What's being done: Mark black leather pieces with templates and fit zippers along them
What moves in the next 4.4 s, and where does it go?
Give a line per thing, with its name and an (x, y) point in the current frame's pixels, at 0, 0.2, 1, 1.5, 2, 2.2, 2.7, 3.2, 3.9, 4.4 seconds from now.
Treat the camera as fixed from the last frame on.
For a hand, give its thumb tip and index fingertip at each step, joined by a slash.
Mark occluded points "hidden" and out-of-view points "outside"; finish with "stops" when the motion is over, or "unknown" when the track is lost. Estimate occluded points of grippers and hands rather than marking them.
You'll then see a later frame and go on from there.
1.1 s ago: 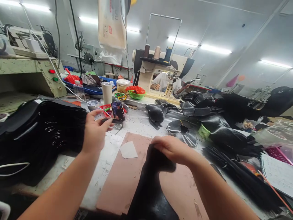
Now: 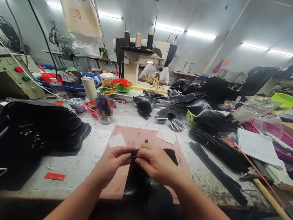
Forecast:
thin black strip: (135, 153) (134, 153) (132, 155) (136, 153) (135, 152) (137, 150) (133, 155) (134, 153) (131, 144) (130, 145)
left hand: (134, 154)/(135, 149) (132, 155)/(134, 149) (130, 157)/(135, 150) (132, 154)/(134, 150) (131, 155)/(131, 151) (133, 164)/(135, 150) (128, 159)/(126, 163) (129, 158)/(129, 163) (126, 157)/(128, 161) (127, 156)/(133, 161)
right hand: (137, 160)/(138, 165) (137, 159)/(138, 164) (135, 157)/(137, 162) (136, 158)/(142, 160) (140, 154)/(143, 161) (140, 156)/(142, 161) (138, 158)/(140, 163) (136, 157)/(138, 162) (135, 159)/(136, 164) (134, 156)/(136, 161)

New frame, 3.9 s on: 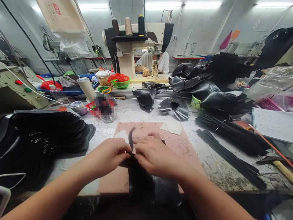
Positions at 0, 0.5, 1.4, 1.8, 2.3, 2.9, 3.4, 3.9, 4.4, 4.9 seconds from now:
black leather shoe upper: (144, 180) (145, 180) (147, 174) (147, 175) (149, 173) (148, 170) (148, 168) (147, 167) stops
thin black strip: (131, 141) (130, 142) (140, 147) (145, 135) (152, 133) (152, 134) (153, 132) (151, 132) stops
left hand: (127, 154)/(130, 158) (128, 153)/(135, 157) (137, 151)/(135, 156) (137, 154)/(140, 155) (140, 150)/(143, 152) (142, 147)/(141, 148) (144, 146)/(145, 146) (143, 145)/(146, 145) (145, 141)/(143, 146) (144, 144)/(147, 146)
right hand: (136, 155)/(139, 160) (136, 152)/(138, 156) (147, 148)/(148, 153) (145, 150)/(147, 154) (152, 146)/(156, 152) (153, 145)/(156, 150) (152, 144)/(155, 150) (151, 144)/(151, 148) (152, 141)/(155, 145) (153, 141)/(155, 145)

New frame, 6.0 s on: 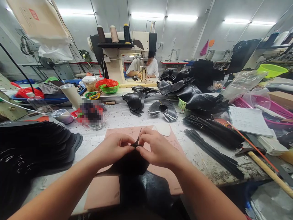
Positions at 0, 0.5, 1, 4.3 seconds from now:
left hand: (135, 148)/(137, 150) (132, 148)/(135, 151) (133, 148)/(136, 150) (132, 160)/(131, 163)
right hand: (139, 148)/(141, 150) (139, 151)/(140, 151) (138, 147)/(140, 150) (152, 159)/(151, 154)

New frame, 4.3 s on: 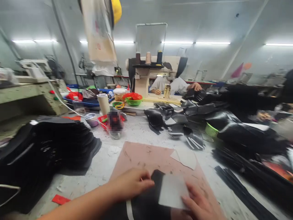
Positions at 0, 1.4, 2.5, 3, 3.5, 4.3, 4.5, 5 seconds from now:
black leather shoe upper: (144, 205) (145, 217) (145, 217) (145, 212) (144, 189) (143, 161) stops
white tapered template: (173, 191) (161, 178) (155, 178) (158, 178) (145, 160) (132, 140) stops
white fan-shaped template: (185, 158) (185, 158) (185, 158) (185, 158) (181, 150) (218, 146) (205, 148) (198, 150)
left hand: (150, 185)/(148, 187) (151, 172)/(148, 170) (145, 184)/(153, 180) (136, 187)/(140, 183) unknown
right hand: (174, 191)/(171, 182) (171, 180)/(165, 177) (161, 182)/(153, 172) (165, 171)/(163, 163) (189, 154)/(187, 154) (220, 150)/(218, 150) (215, 152)/(216, 154) (207, 152)/(206, 154)

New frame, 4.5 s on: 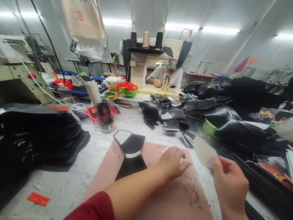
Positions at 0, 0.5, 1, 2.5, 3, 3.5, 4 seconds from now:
white fan-shaped template: (205, 152) (197, 155) (146, 192) (121, 204) (121, 203) (122, 204) (125, 202)
left hand: (190, 164)/(184, 159) (173, 149)/(170, 154) (135, 178)/(134, 188) (108, 219)/(113, 218) (109, 219)/outside (109, 219)/outside (109, 215)/(115, 217)
right hand: (216, 158)/(217, 159) (206, 157)/(205, 158) (165, 179)/(162, 176) (133, 196)/(133, 189) (133, 197)/(133, 195) (132, 195)/(133, 198) (132, 195)/(135, 195)

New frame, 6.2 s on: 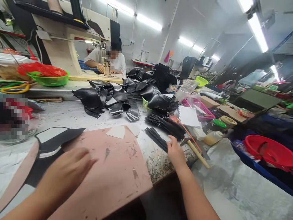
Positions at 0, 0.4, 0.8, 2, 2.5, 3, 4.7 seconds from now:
black leather shoe upper: (46, 158) (46, 158) (46, 158) (46, 158) (38, 172) (51, 135) (57, 189)
white tapered template: (50, 134) (50, 134) (50, 134) (50, 134) (46, 142) hidden hidden
white fan-shaped template: (16, 202) (16, 202) (16, 202) (16, 202) outside hidden hidden
black zipper: hidden hidden hidden hidden (92, 176) (59, 210) outside
right hand: (167, 143)/(165, 140) (160, 139)/(159, 140) (161, 138)/(160, 140) unknown

